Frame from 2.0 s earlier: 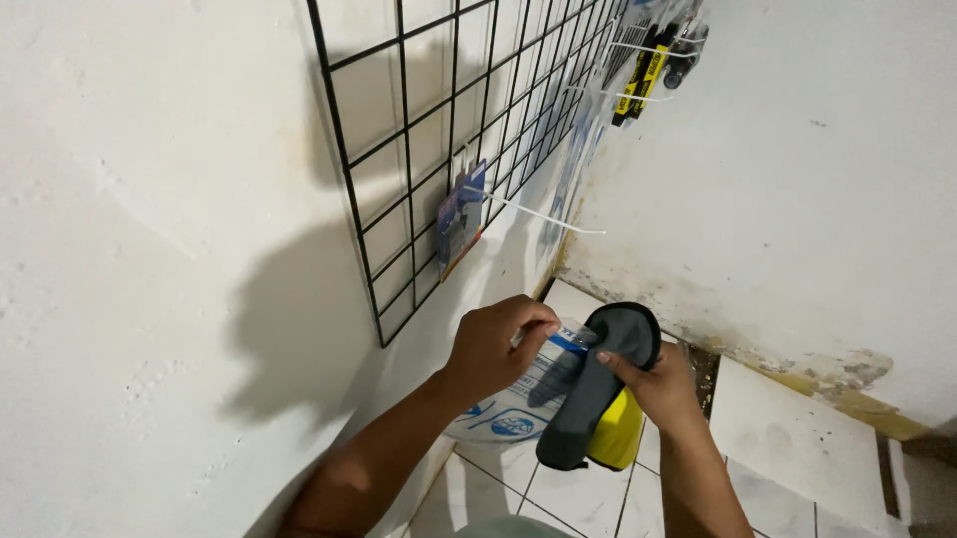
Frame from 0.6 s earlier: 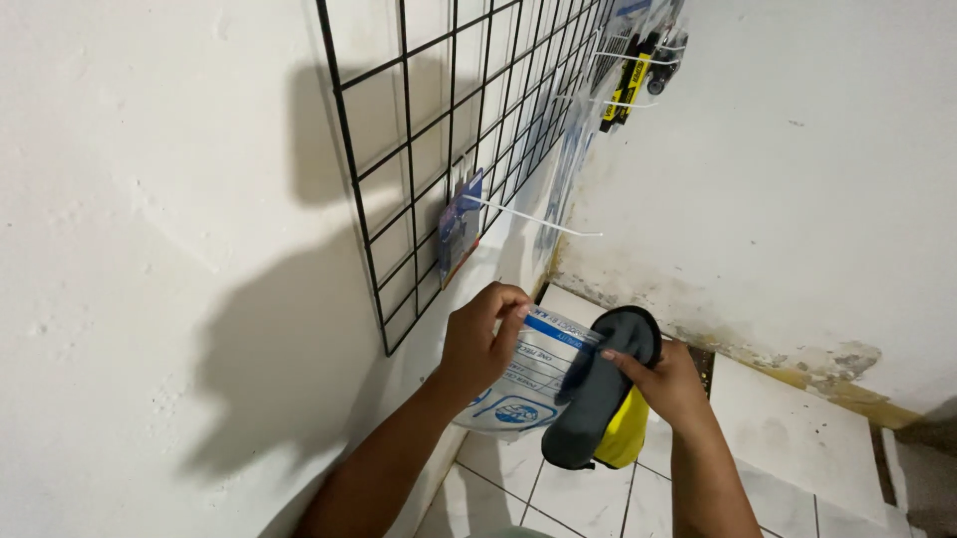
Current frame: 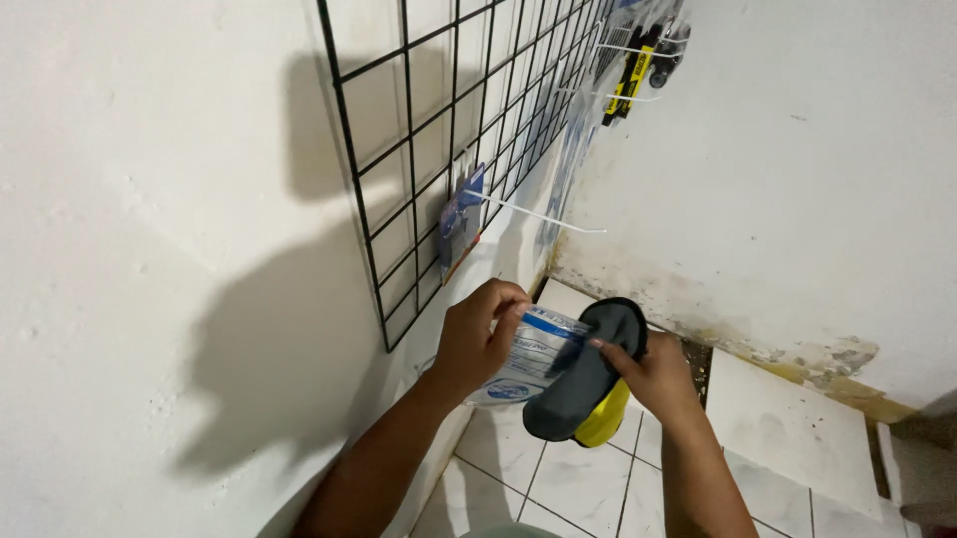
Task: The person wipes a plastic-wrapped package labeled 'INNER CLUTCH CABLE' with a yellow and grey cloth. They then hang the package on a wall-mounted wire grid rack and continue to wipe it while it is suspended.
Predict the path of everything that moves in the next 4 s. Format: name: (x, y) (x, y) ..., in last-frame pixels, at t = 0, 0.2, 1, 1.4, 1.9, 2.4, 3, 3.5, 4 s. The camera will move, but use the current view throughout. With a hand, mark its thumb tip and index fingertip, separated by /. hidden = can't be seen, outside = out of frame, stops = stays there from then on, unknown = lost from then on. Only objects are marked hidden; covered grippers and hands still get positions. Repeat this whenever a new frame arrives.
clear plastic clutch cable package with blue print: (514, 369) (515, 364) (535, 366) (549, 345) (558, 380) (523, 403) (507, 394) (526, 349) (545, 359)
yellow and grey cloth: (588, 377) (604, 379) (617, 392) (627, 374) (653, 395) (604, 398) (588, 402) (593, 367) (607, 366)
left hand: (523, 304)/(529, 304) (508, 293)/(517, 298) (502, 293)/(510, 294) (474, 278)/(481, 279) (472, 301)/(476, 272) (558, 335)/(559, 334) (562, 309)/(561, 312) (595, 284)/(596, 276) (588, 295)/(584, 287)
right hand: (600, 345)/(625, 376) (615, 350)/(638, 374) (632, 352)/(653, 383) (650, 339)/(648, 344) (638, 344)/(649, 366) (593, 352)/(619, 387) (581, 351)/(603, 375) (606, 329)/(619, 359) (602, 328)/(622, 359)

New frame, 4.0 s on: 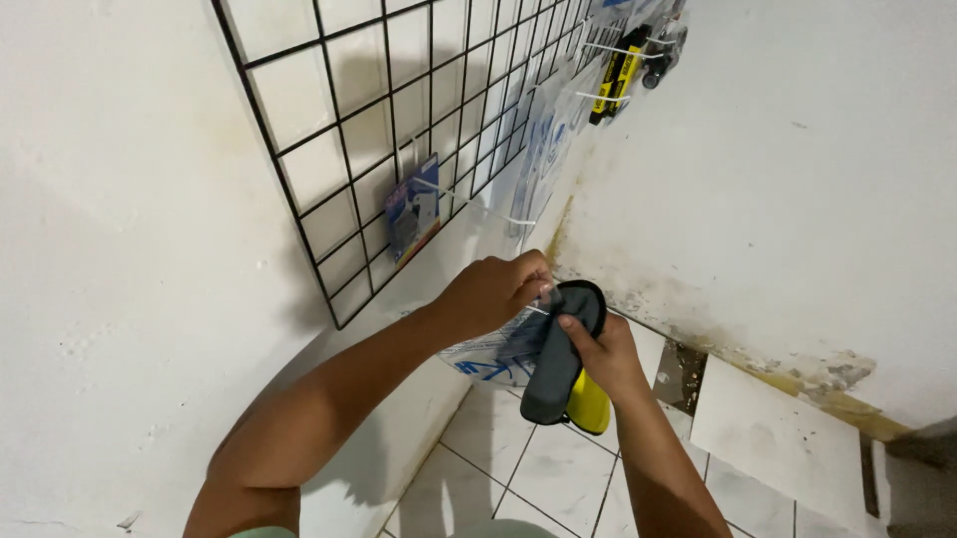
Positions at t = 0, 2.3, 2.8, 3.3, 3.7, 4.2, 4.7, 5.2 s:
clear plastic clutch cable package with blue print: (501, 347) (547, 318) (585, 313) (594, 334) (596, 341) (570, 338) (535, 339) (544, 340)
yellow and grey cloth: (565, 359) hidden (638, 409) (604, 349) (600, 352) (592, 343) (594, 335) (586, 423)
left hand: (543, 285)/(542, 278) (460, 325)/(465, 291) (490, 323)/(495, 289) (512, 353)/(525, 320) (509, 363)/(514, 325) (495, 368)/(504, 332) (480, 373)/(494, 343) (480, 350)/(492, 315)

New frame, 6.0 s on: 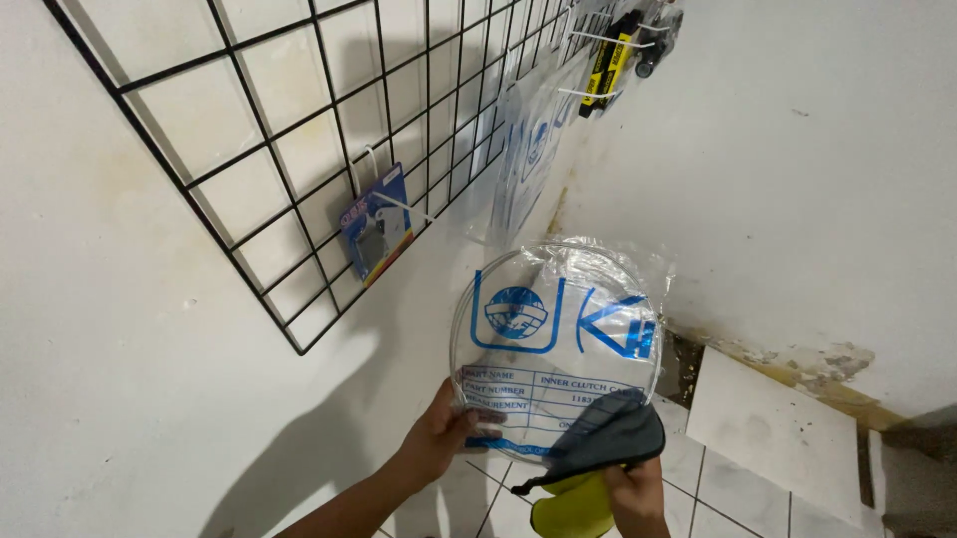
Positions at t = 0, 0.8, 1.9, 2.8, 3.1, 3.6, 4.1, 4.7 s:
clear plastic clutch cable package with blue print: (556, 351) (554, 349) (561, 305) (547, 285) (529, 291) (532, 288) (508, 306) (515, 319)
yellow and grey cloth: (594, 463) (575, 454) (565, 434) (508, 448) (546, 426) (506, 448) (580, 413) (609, 395)
left hand: (476, 417)/(481, 376) (471, 410)/(462, 367) (498, 393)/(478, 328) (505, 387)/(475, 324) (492, 388)/(459, 324) (489, 397)/(458, 335) (458, 397)/(432, 334) (452, 407)/(450, 356)
right hand: (614, 470)/(619, 433) (594, 453)/(594, 440) (582, 427)/(597, 397) (543, 418)/(538, 404) (583, 390)/(576, 373) (539, 412)/(536, 390) (613, 385)/(616, 369) (631, 362)/(638, 338)

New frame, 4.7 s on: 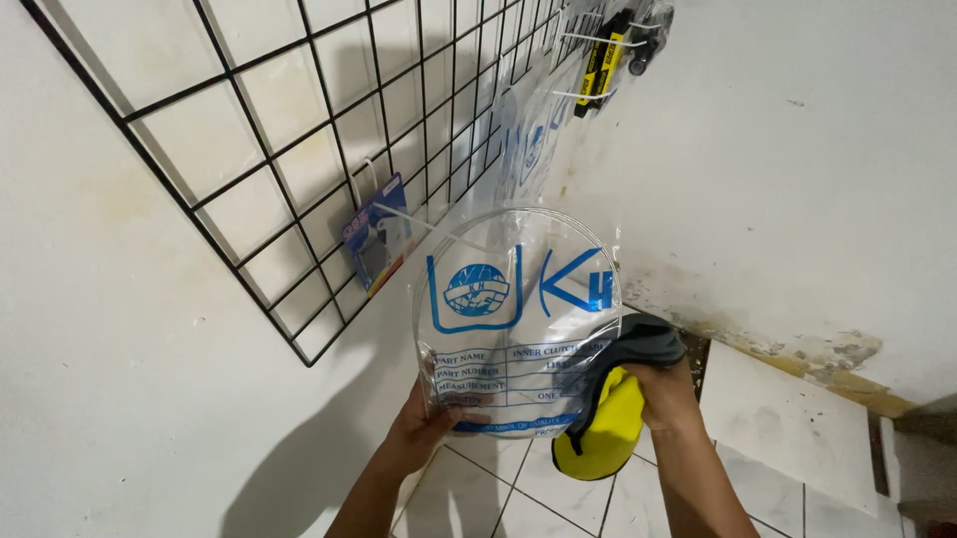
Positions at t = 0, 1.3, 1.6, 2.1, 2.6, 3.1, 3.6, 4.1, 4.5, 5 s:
clear plastic clutch cable package with blue print: (519, 321) (532, 341) (530, 340) (528, 340) (524, 361) (534, 345) (526, 366) (518, 363) (522, 361) (518, 349)
yellow and grey cloth: (616, 392) (636, 371) (636, 371) (631, 379) (622, 396) (614, 389) (566, 367) (546, 359) (530, 371) (522, 366)
left hand: (461, 412)/(456, 361) (457, 413)/(443, 352) (460, 409)/(447, 348) (456, 404)/(447, 347) (438, 365)/(437, 314) (446, 357)/(458, 321) (452, 375)/(466, 335) (443, 380)/(457, 337) (438, 375)/(452, 330) (440, 366)/(452, 320)
right hand: (636, 358)/(641, 333) (649, 344)/(652, 321) (647, 345)/(652, 321) (657, 356)/(664, 331) (661, 367)/(671, 340) (619, 404)/(612, 378) (502, 374)/(506, 331) (491, 372)/(489, 340) (457, 394)/(457, 330) (452, 387)/(451, 333)

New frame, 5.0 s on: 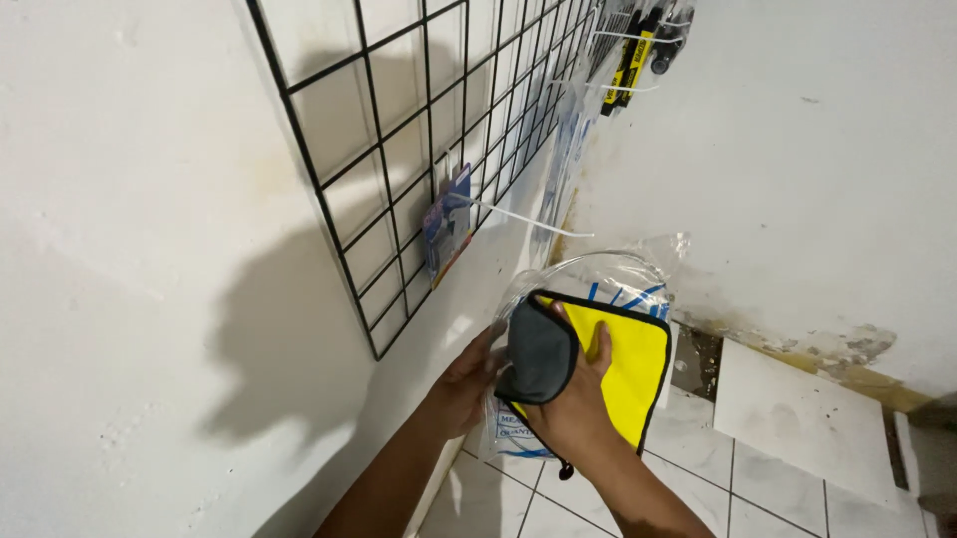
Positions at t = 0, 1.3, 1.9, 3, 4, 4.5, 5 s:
clear plastic clutch cable package with blue print: (576, 354) (548, 314) (541, 313) (564, 335) (540, 331) (561, 346) (559, 355)
yellow and grey cloth: (586, 371) (549, 442) (570, 431) (540, 384) (555, 391) (570, 400) (577, 405)
left hand: (497, 371)/(507, 324) (467, 346)/(477, 300) (467, 350)/(473, 301) (480, 371)/(488, 328) (470, 364)/(485, 323) (485, 376)/(499, 337) (478, 373)/(497, 335)
right hand: (513, 391)/(515, 337) (539, 464)/(533, 441) (538, 459)/(545, 415) (517, 367)/(510, 317) (568, 359)/(566, 325) (584, 368)/(583, 335) (594, 375)/(592, 335)

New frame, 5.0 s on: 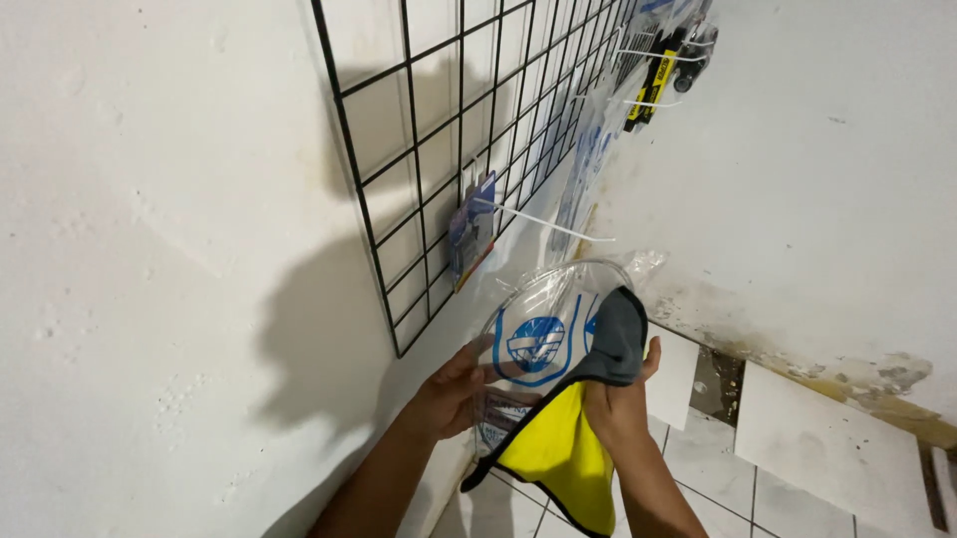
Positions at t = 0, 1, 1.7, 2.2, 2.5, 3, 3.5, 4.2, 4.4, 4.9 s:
clear plastic clutch cable package with blue print: (559, 356) (539, 317) (553, 309) (547, 317) (546, 319) (540, 344) (555, 370) (586, 377) (593, 365) (612, 348)
yellow and grey cloth: (577, 407) (557, 446) (543, 474) (553, 477) (550, 481) (598, 434) (621, 416) (647, 431) (652, 418) (667, 381)
left hand: (479, 372)/(498, 334) (466, 356)/(476, 308) (482, 356)/(481, 308) (482, 369)/(479, 321) (469, 373)/(467, 328) (468, 394)/(464, 342) (469, 405)/(480, 354) (487, 368)/(499, 328) (505, 342)/(523, 322) (577, 360)/(581, 324)
right hand: (595, 377)/(593, 337) (554, 466)/(552, 448) (548, 485)/(532, 450) (559, 483)/(544, 459) (556, 481)/(541, 456) (611, 434)/(602, 418) (645, 382)/(634, 392) (673, 385)/(672, 360) (691, 378)/(686, 364) (603, 441)/(617, 390)

